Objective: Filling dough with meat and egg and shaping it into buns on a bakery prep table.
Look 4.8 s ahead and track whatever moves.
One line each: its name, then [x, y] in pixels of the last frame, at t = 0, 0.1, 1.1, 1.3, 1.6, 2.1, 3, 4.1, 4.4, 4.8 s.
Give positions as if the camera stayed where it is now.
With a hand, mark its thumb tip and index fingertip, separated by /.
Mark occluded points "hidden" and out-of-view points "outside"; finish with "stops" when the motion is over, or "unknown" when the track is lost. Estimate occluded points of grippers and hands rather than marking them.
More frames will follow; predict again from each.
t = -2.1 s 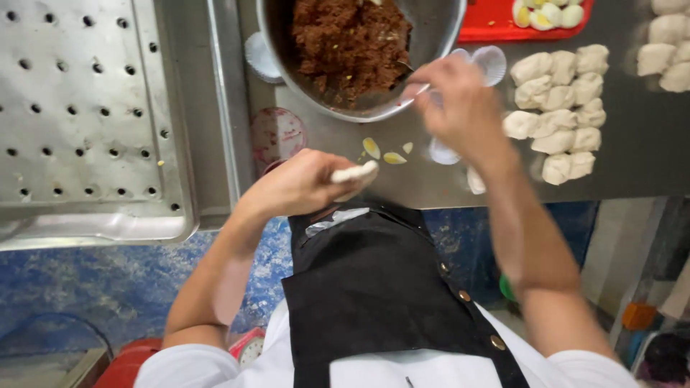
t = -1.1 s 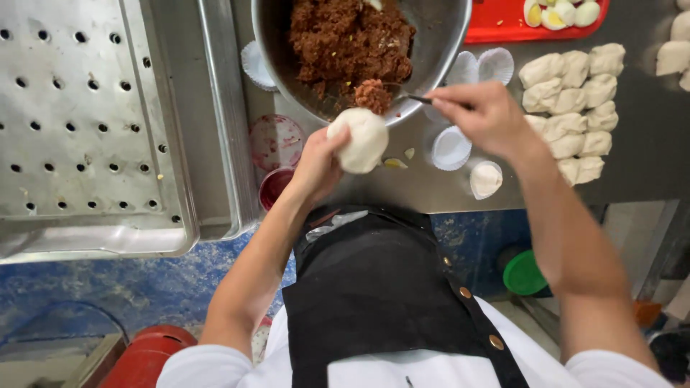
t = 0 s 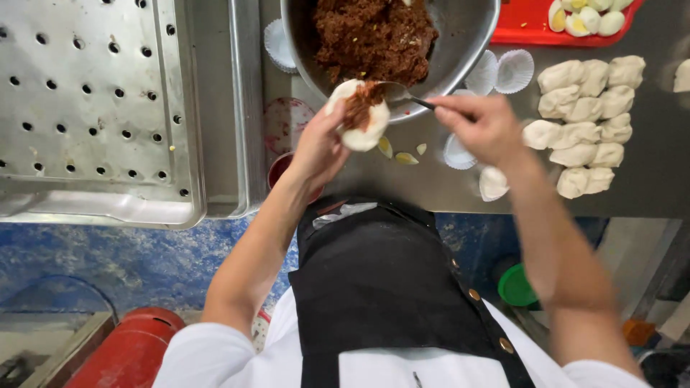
white dough bun: [359, 114] [371, 92] [370, 102] [372, 103] [360, 100] [370, 107] [383, 160] [389, 155] [388, 155] [357, 144]
metal spoon: [410, 98] [409, 104] [441, 94] [434, 90] [448, 89] [461, 110] stops
boiled egg wedge: [406, 158] [406, 158] [406, 158] [406, 158] [406, 158] [406, 158] [403, 165] [388, 159] [389, 159] [359, 149]
small egg white piece: [422, 149] [422, 149] [422, 149] [422, 149] [422, 149] [422, 149] [422, 149] [422, 149] [416, 155] [407, 163]
left hand: [341, 100]/[358, 89] [349, 85]/[366, 74] [360, 91]/[369, 73] [360, 90]/[373, 77] [364, 92]/[360, 79] [367, 99]/[367, 85] [382, 156]/[387, 144] [390, 164]/[391, 130] [391, 165]/[391, 131] [361, 153]/[358, 120]
right hand: [435, 119]/[425, 105] [426, 135]/[420, 109] [450, 127]/[448, 103] [442, 103]/[435, 94] [455, 114]/[454, 98] [438, 105]/[446, 87] [407, 172]/[408, 164] [421, 156]/[424, 146] [439, 147]/[439, 141] [409, 167]/[408, 157]

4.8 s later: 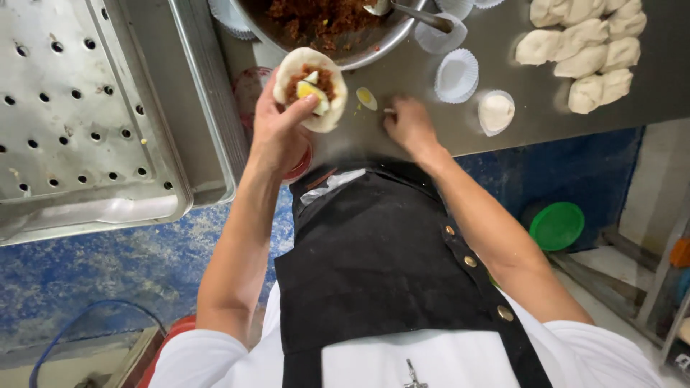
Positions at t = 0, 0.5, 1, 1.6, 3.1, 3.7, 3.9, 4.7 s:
white dough bun: [310, 89] [347, 97] [360, 80] [375, 98] [381, 96] [382, 89] [381, 90] [374, 104]
boiled egg wedge: [312, 94] [347, 102] [363, 88] [381, 103] [383, 104] hidden hidden hidden
small egg white piece: [388, 111] [343, 92] hidden hidden hidden hidden hidden hidden
left hand: [314, 98]/[308, 62] [359, 110]/[353, 72] [368, 94]/[349, 57] [385, 115]/[380, 71] [363, 112]/[360, 54] [366, 96]/[370, 50] [352, 87]/[372, 66] [333, 94]/[379, 71]
right hand: [390, 115]/[387, 104] [361, 100]/[357, 88] [391, 104]/[399, 100] [402, 108]/[406, 99] [396, 108]/[406, 97] [390, 107]/[396, 86] [390, 104]/[399, 93] [403, 110]/[408, 93]

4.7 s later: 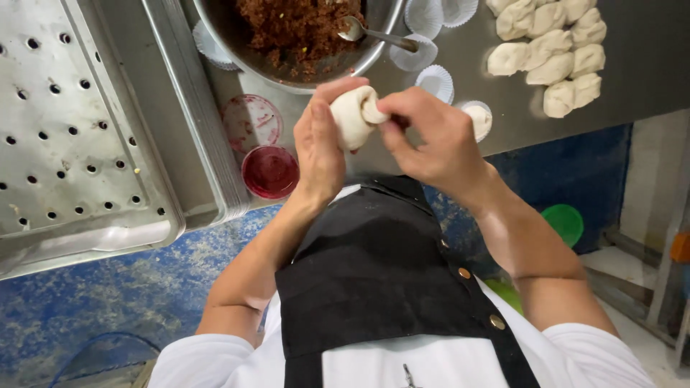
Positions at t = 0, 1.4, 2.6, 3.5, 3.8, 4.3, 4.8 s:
white dough bun: [355, 115] [355, 122] [420, 88] [459, 86] [471, 85] stops
white dough bun: [507, 58] [507, 58] [507, 58] [494, 99] [397, 134] [321, 130] [287, 155]
left hand: [314, 108]/[358, 85] [323, 92]/[356, 68] [376, 63]/[384, 59] [386, 77]/[401, 51] [321, 55]/[369, 17] [248, 56]/outside [291, 175]/[314, 141]
right hand: [382, 119]/[384, 103] [371, 138]/[375, 125] [426, 101]/[426, 77] [534, 84]/[511, 68] [456, 109]/[458, 35] [356, 97]/[343, 25] [298, 124]/[296, 106]

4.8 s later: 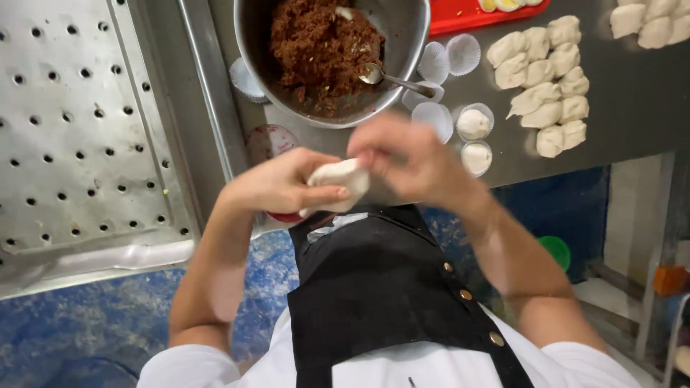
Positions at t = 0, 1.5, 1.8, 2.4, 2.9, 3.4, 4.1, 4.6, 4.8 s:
white dough bun: [340, 182] [340, 99] [311, 103] [294, 122] [294, 153] [313, 107] [307, 135] [336, 162] [345, 160]
metal spoon: [397, 81] [356, 99] [374, 96] [361, 84] [334, 98] [357, 97] [372, 97] stops
left hand: [343, 199]/[360, 171] [313, 95]/[336, 83] [287, 97]/[305, 83] [284, 116]/[283, 100] [284, 146]/[288, 133] [301, 97]/[305, 84] [302, 131]/[297, 115] [332, 161]/[334, 145] [342, 158]/[349, 143]
right hand: [361, 158]/[361, 144] [380, 126]/[363, 105] [397, 118]/[390, 99] [382, 98]/[374, 86] [354, 108]/[352, 109] [381, 136]/[372, 111] [392, 134]/[390, 127] [369, 150]/[373, 140] [365, 159]/[369, 150]

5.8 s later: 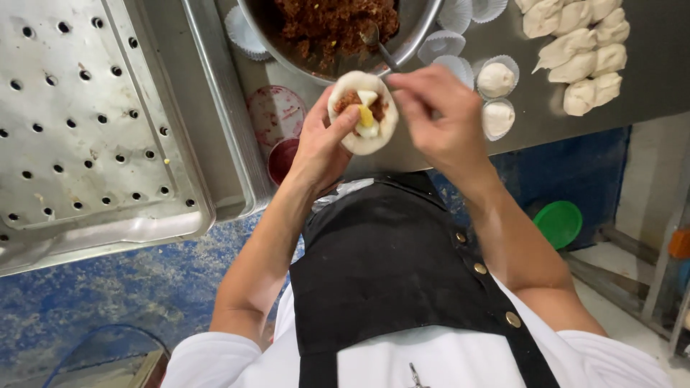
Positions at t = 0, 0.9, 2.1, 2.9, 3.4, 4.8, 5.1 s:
white dough bun: [362, 112] [375, 99] [399, 119] [382, 95] [365, 89] [369, 99] [376, 108]
boiled egg wedge: [367, 116] [384, 106] hidden hidden hidden hidden hidden
left hand: [358, 112]/[363, 86] [391, 119]/[368, 69] [394, 131]/[405, 95] [359, 85]/[382, 60] [313, 113]/[360, 60] [337, 45]/[394, 73] [355, 67]/[363, 20]
right hand: [394, 106]/[385, 91] [401, 116]/[411, 103] [402, 130]/[409, 117] [382, 121]/[386, 86] [394, 105]/[388, 81] [385, 112]/[388, 94] [388, 116]/[394, 100]

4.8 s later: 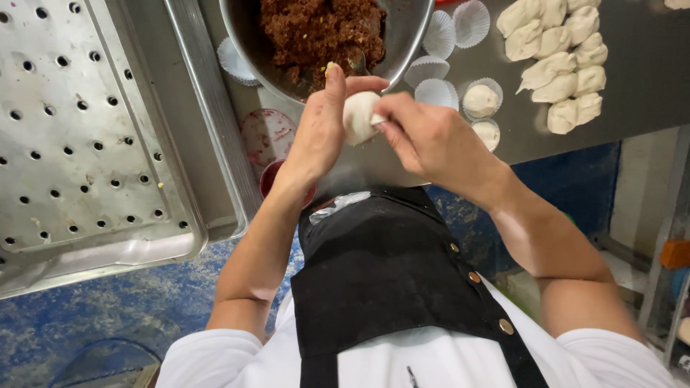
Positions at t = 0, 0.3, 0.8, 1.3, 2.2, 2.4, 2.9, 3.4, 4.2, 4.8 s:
white dough bun: [481, 99] [481, 99] [481, 99] [481, 99] [481, 99] [492, 91] [471, 124] [41, 196] outside [5, 230]
white dough bun: [362, 116] [366, 125] [385, 169] [431, 103] [478, 147] [480, 147] [485, 149] [123, 184] stops
white bun in paper liner: [486, 135] [486, 135] [486, 135] [486, 135] hidden hidden [508, 185] [376, 187] [135, 190] [150, 203]
white paper liner: [483, 95] [483, 95] [483, 95] [483, 95] [483, 95] [493, 85] [485, 115] [279, 167] outside hidden
left hand: [330, 68]/[386, 91] [347, 88]/[355, 44] [393, 128]/[392, 110] [392, 117]/[393, 119] [536, 119]/[518, 116] [517, 114]/[499, 109] [465, 93]/[476, 128] [31, 184]/[67, 196] [47, 213]/[52, 198] [28, 211]/[38, 205]
right hand: [377, 128]/[380, 111] [380, 132]/[385, 117] [388, 188]/[399, 140] [435, 117]/[427, 96] [496, 157]/[515, 129] [488, 143]/[520, 113] [500, 165]/[479, 141] [112, 212]/[76, 182] [144, 230]/[88, 203] [117, 212]/[45, 196]

